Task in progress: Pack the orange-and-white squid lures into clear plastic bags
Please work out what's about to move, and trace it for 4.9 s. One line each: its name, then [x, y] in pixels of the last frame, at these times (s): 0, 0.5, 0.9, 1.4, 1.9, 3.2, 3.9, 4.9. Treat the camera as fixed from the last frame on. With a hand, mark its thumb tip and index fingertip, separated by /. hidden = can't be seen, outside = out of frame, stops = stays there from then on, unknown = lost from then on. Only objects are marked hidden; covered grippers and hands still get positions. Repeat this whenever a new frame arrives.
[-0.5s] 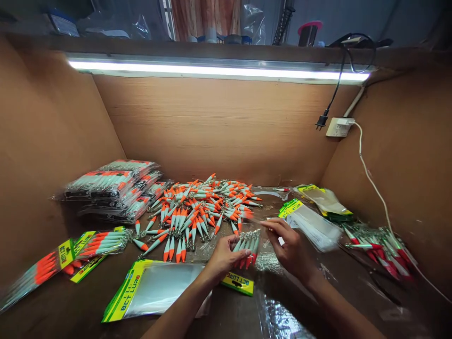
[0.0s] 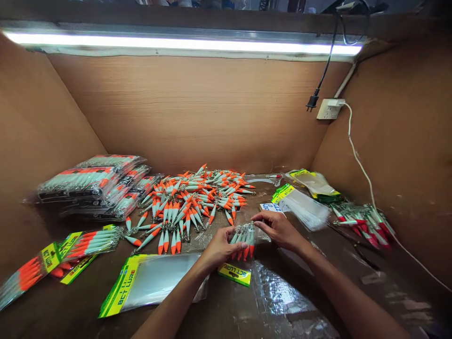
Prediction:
clear bag of squid lures with yellow header: [240, 251] [241, 253] [242, 255] [239, 260] [238, 262] stops
left hand: [249, 245]/[248, 237] [251, 251]/[250, 241] [250, 245]/[248, 238] [250, 246]/[244, 228] [250, 245]/[244, 228] [248, 246]/[243, 227] [248, 242]/[241, 227] [248, 245]/[245, 235]
right hand: [256, 222]/[252, 223] [258, 224]/[257, 226] [257, 229]/[257, 230] [252, 231]/[246, 222] [253, 233]/[244, 221] [251, 238]/[252, 241] [253, 232]/[254, 235] [253, 232]/[253, 235]

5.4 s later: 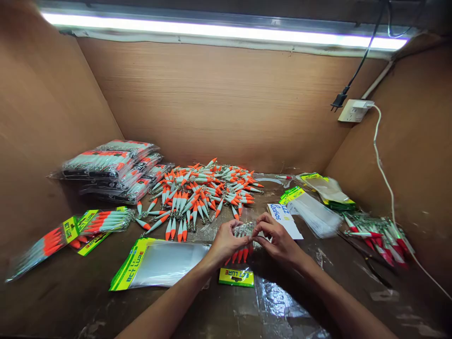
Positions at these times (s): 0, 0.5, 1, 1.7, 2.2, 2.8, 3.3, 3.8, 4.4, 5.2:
clear bag of squid lures with yellow header: [239, 254] [247, 257] [242, 251] [247, 254] [248, 253] [244, 252] [245, 237] [246, 240] [249, 250] [250, 246]
left hand: [255, 238]/[248, 228] [253, 245]/[255, 238] [250, 236]/[248, 234] [250, 245]/[240, 243] [251, 241]/[242, 239] [253, 244]/[251, 236] [254, 233]/[249, 224] [257, 238]/[254, 231] [257, 238]/[254, 244] [254, 236]/[259, 242]
right hand: [255, 237]/[255, 238] [261, 228]/[261, 230] [262, 228]/[260, 230] [263, 227]/[262, 229] [265, 225]/[264, 227] [261, 227]/[262, 230] [254, 230]/[258, 230] [252, 230]/[255, 233] [261, 220]/[259, 225] [263, 218]/[262, 223]

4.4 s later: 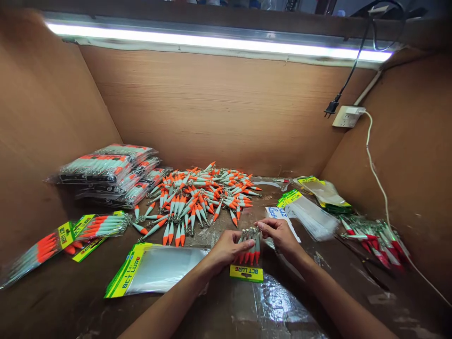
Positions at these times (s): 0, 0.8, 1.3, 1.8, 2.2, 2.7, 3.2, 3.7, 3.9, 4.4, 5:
clear bag of squid lures with yellow header: [247, 254] [248, 250] [247, 252] [245, 259] [249, 253] [248, 251] [249, 251] [248, 254] [247, 252] [247, 254] [249, 277]
left hand: [255, 242]/[252, 248] [252, 239]/[257, 245] [256, 248]/[254, 246] [257, 251]/[253, 254] [253, 243]/[256, 251] [249, 232]/[254, 244] [251, 235]/[247, 237] [253, 239]/[249, 243] [252, 242]/[251, 239] [252, 241]/[250, 232] [248, 231]/[251, 237]
right hand: [259, 223]/[257, 228] [261, 221]/[260, 226] [260, 223]/[261, 227] [259, 226]/[265, 232] [263, 223]/[263, 222] [261, 224]/[262, 228] [259, 224]/[258, 227] [258, 225]/[257, 228] [258, 227]/[255, 226] [259, 223]/[255, 226] [253, 236]/[254, 241]

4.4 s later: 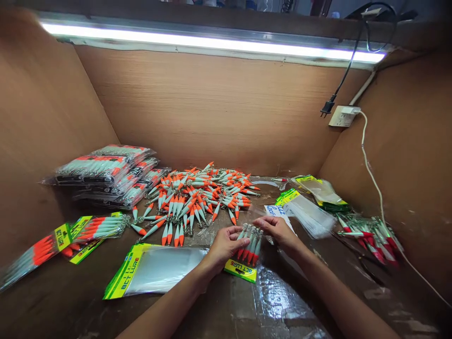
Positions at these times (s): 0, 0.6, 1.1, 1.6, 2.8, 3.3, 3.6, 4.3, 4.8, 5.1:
clear bag of squid lures with yellow header: [246, 252] [248, 275] [252, 276] [255, 258] [247, 281] [249, 285] [247, 282] [195, 241] [70, 221] [70, 221]
left hand: [251, 239]/[249, 231] [247, 230]/[249, 236] [243, 235]/[245, 245] [237, 220]/[241, 218] [250, 263]/[254, 245] [246, 310]/[251, 259] [237, 263]/[235, 238] [159, 224]/[168, 227] [168, 234]/[174, 221] [171, 253]/[176, 246]
right hand: [258, 222]/[254, 225] [252, 235]/[253, 240] [245, 232]/[241, 234] [324, 182]/[317, 180] [257, 247]/[253, 249] [267, 268]/[250, 262] [256, 254]/[251, 244] [273, 242]/[272, 226] [264, 229]/[258, 225] [236, 219]/[227, 217]

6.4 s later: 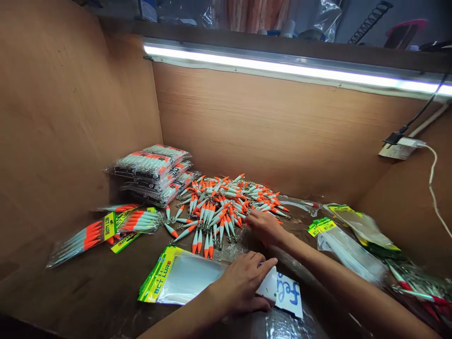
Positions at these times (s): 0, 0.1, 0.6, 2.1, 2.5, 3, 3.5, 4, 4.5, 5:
folded white card with blue lettering: [279, 290] [279, 287] [282, 274] [238, 208] [244, 209] [263, 236] [241, 210] [250, 217] [250, 216] [242, 208]
orange-and-white squid lure: hidden [264, 213] [305, 231] hidden hidden hidden hidden hidden hidden hidden
orange-and-white squid lure: hidden hidden hidden [256, 228] [270, 230] [275, 243] [268, 236] [262, 229] [255, 222] [256, 224]
orange-and-white squid lure: hidden hidden hidden hidden hidden hidden [257, 229] [284, 224] [259, 208] [257, 215]
left hand: [273, 314]/[278, 261] [271, 309]/[274, 257] [267, 292]/[272, 252] [232, 222]/[228, 197] [237, 223]/[232, 198] [253, 252]/[261, 220] [234, 224]/[233, 198] [238, 230]/[241, 204] [239, 228]/[240, 203] [234, 223]/[231, 198]
right hand: [251, 223]/[248, 224] [262, 217]/[258, 216] [316, 240]/[311, 232] [257, 241]/[258, 240] [270, 228]/[271, 234] [287, 241]/[283, 240] [265, 234]/[266, 235] [288, 225]/[287, 228] [271, 212]/[263, 208] [263, 222]/[264, 224]

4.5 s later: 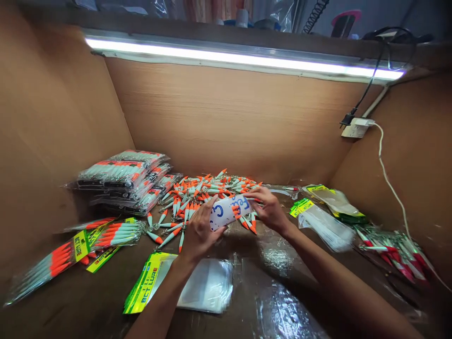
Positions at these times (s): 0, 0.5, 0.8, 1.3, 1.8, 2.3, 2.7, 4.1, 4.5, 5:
folded white card with blue lettering: [230, 210] [222, 204] [232, 213] [232, 219] [233, 214] [247, 234] [253, 260] stops
orange-and-white squid lure: hidden hidden hidden hidden hidden [252, 245] [260, 274] stops
orange-and-white squid lure: [237, 215] [238, 216] [238, 217] [238, 218] [238, 218] [252, 240] [259, 268] stops
orange-and-white squid lure: [240, 201] [238, 207] [237, 212] [237, 213] [237, 214] [252, 235] [260, 263] stops
orange-and-white squid lure: hidden [244, 210] [258, 203] [241, 210] [237, 210] [252, 231] [261, 259] stops
left hand: [222, 224]/[219, 199] [217, 219]/[209, 195] [223, 227]/[221, 199] [228, 232]/[226, 201] [224, 228]/[221, 200] [236, 250]/[237, 222] [240, 273]/[250, 255] [242, 271]/[256, 251] stops
right hand: [251, 202]/[244, 200] [248, 213]/[249, 215] [263, 207]/[261, 205] [243, 212]/[238, 211] [257, 206]/[254, 207] [264, 222]/[264, 220] [267, 268]/[267, 262] [265, 255]/[266, 256] [259, 234]/[262, 234] [255, 223]/[257, 225]

